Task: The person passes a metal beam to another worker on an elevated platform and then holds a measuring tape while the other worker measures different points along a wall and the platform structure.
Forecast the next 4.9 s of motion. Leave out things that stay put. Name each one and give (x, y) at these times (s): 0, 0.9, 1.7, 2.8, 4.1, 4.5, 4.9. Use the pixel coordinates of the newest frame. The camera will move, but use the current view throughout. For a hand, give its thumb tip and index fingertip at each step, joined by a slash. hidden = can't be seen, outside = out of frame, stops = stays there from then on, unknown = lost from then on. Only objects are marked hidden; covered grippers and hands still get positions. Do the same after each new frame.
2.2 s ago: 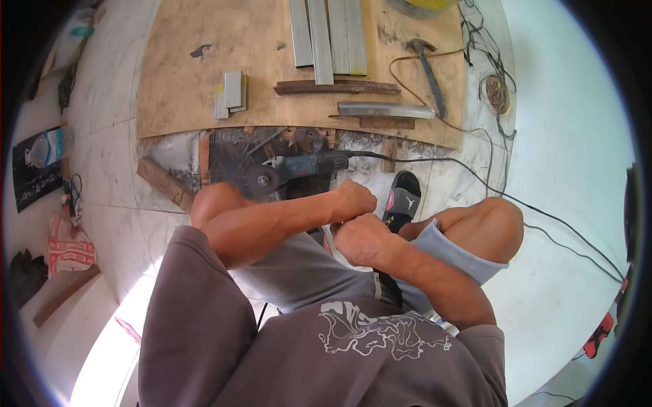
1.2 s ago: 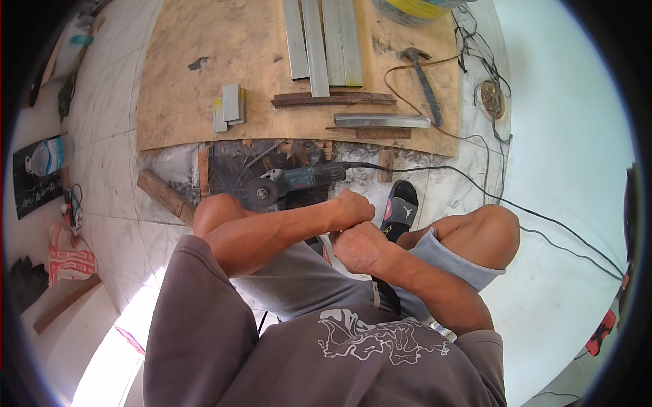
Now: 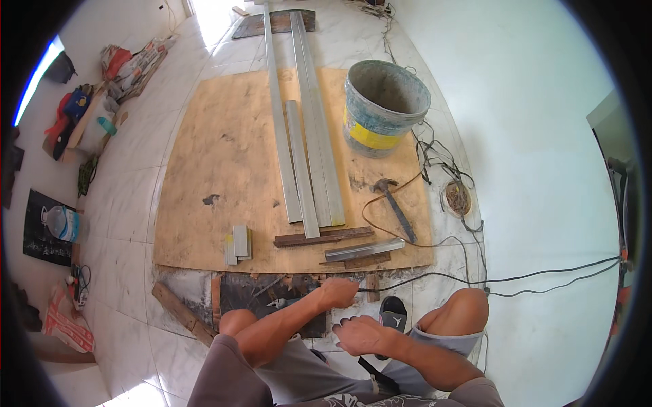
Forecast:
long silver metal beam: (311, 117) (311, 117) (311, 117) (312, 157) (306, 125) (306, 118) (308, 116)
long silver metal beam: (321, 117) (321, 117) (318, 129) (322, 157) (316, 124) (316, 117) (318, 116)
left hand: (351, 299)/(350, 289) (323, 317)/(314, 305) (331, 319)/(322, 303) (333, 313)/(330, 301) (327, 314)/(326, 305) stops
right hand: (340, 343)/(343, 330) (316, 206)/(339, 191) (317, 202)/(340, 187) (321, 223)/(333, 192) (331, 218)/(339, 192) (325, 204)/(349, 187) (331, 203)/(355, 186)

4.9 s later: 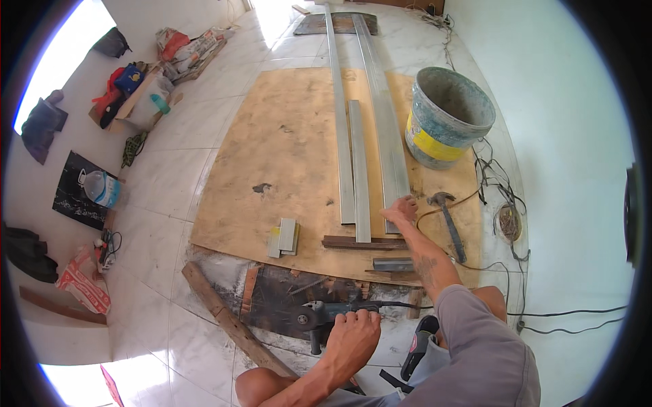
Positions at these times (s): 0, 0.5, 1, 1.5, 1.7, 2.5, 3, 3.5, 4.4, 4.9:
long silver metal beam: (379, 112) (402, 71) (501, 49) hidden hidden hidden hidden hidden hidden hidden
long silver metal beam: (390, 112) (397, 97) (421, 112) (483, 23) outside hidden hidden hidden hidden hidden
left hand: (370, 329)/(368, 318) (387, 213)/(381, 220) (414, 220)/(425, 224) (487, 90)/(497, 109) (492, 25)/(512, 60) outside/(543, 14) unknown
right hand: (386, 210)/(413, 195) (392, 232)/(428, 216) (406, 268)/(448, 240) (548, 110)/(536, 139) unknown

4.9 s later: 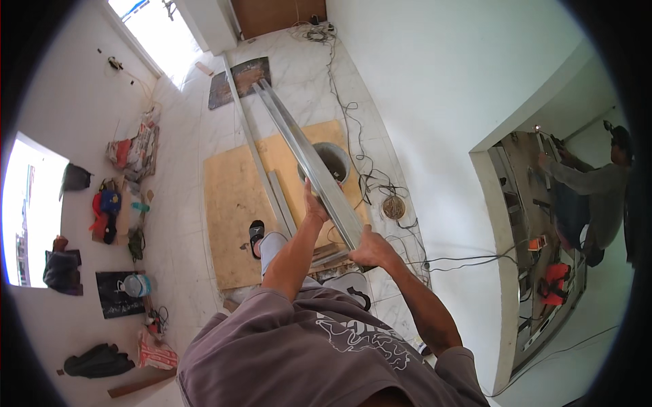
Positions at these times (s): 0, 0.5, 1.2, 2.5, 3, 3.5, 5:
long silver metal beam: (306, 163) (273, 157) (268, 192) (314, 295) (358, 386) (390, 401) (448, 328)
long silver metal beam: (311, 163) (272, 160) (264, 193) (309, 298) (352, 388) (386, 403) (444, 327)
left hand: (307, 174)/(333, 175) (264, 147)/(283, 148) (259, 177)/(279, 182) (292, 296)/(328, 268) (331, 361)/(356, 348) (343, 335)/(374, 322) (434, 388)/(431, 387)
right hand: (355, 251)/(370, 229) (302, 297)/(325, 276) (311, 354)/(325, 343) (374, 403)/(404, 383) outside/(381, 403) outside outside

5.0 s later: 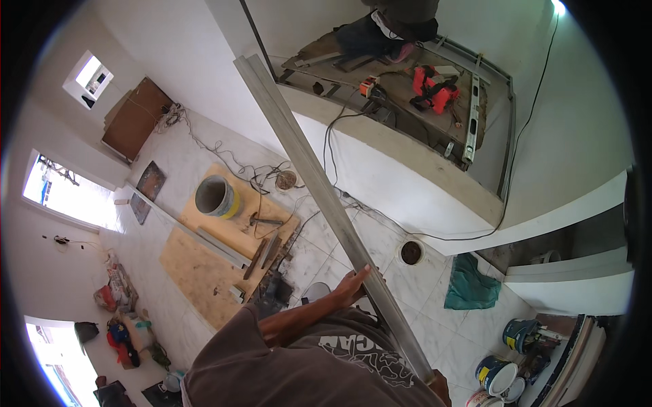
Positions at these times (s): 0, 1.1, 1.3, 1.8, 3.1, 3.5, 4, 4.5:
long silver metal beam: (334, 209) (369, 154) (354, 129) (349, 116) (351, 90) (350, 89) (350, 92) (355, 99)
long silver metal beam: (329, 212) (364, 165) (352, 145) (347, 136) (348, 136) (346, 132) stops
left hand: (368, 265)/(377, 269) (358, 151)/(370, 154) (348, 129)/(358, 132) (346, 111)/(353, 117) unknown
right hand: (420, 383)/(429, 373) (396, 315)/(408, 307) (386, 281)/(399, 273) (371, 244)/(386, 237) (368, 219)/(383, 216) (367, 213)/(383, 211) (366, 207)/(382, 206) (365, 222)/(383, 219)

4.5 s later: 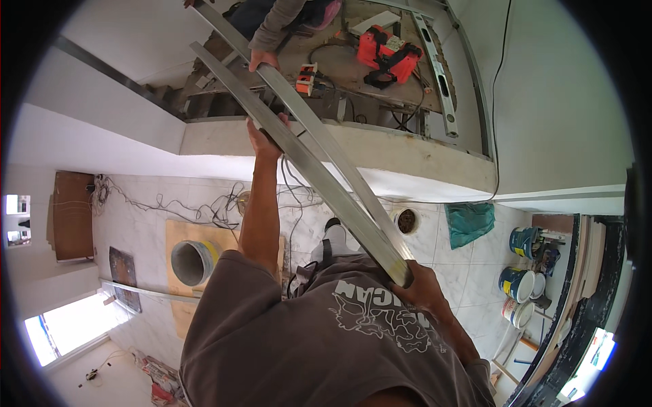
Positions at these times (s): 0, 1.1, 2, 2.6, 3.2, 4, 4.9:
long silver metal beam: (336, 153) (239, 111) stops
long silver metal beam: (316, 175) (335, 223) (307, 345) (348, 355) (434, 175) (537, 124) (560, 154)
left hand: (253, 116)/(277, 110) (381, 278)/(398, 265) outside/(325, 370) outside/(384, 366) (452, 326)/(452, 295) (502, 261)/(495, 254) (595, 83)/(585, 94)
right hand: (394, 284)/(406, 264) (443, 325)/(446, 324) (387, 280)/(392, 267) (387, 297)/(397, 277) (413, 297)/(413, 285) (441, 293)/(442, 284) (472, 214)/(486, 210)

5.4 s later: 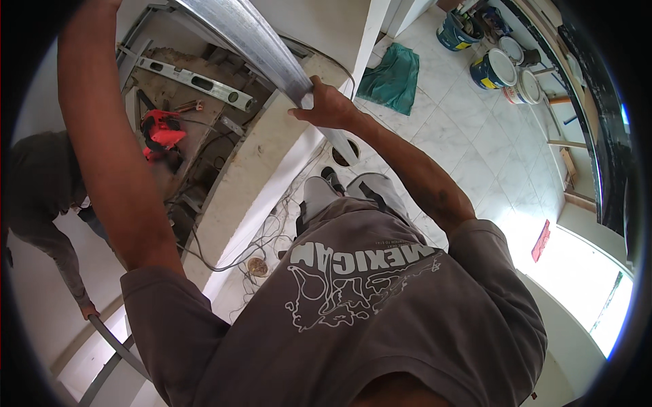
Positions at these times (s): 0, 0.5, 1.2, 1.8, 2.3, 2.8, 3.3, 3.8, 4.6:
long silver metal beam: (260, 46) (278, 57) outside outside stops
right hand: (293, 111)/(311, 84) (309, 114)/(323, 90) (337, 115)/(343, 97) (402, 160)/(409, 155) (390, 148)/(393, 145) (364, 137)/(357, 129) outside outside (335, 305)/(318, 301)

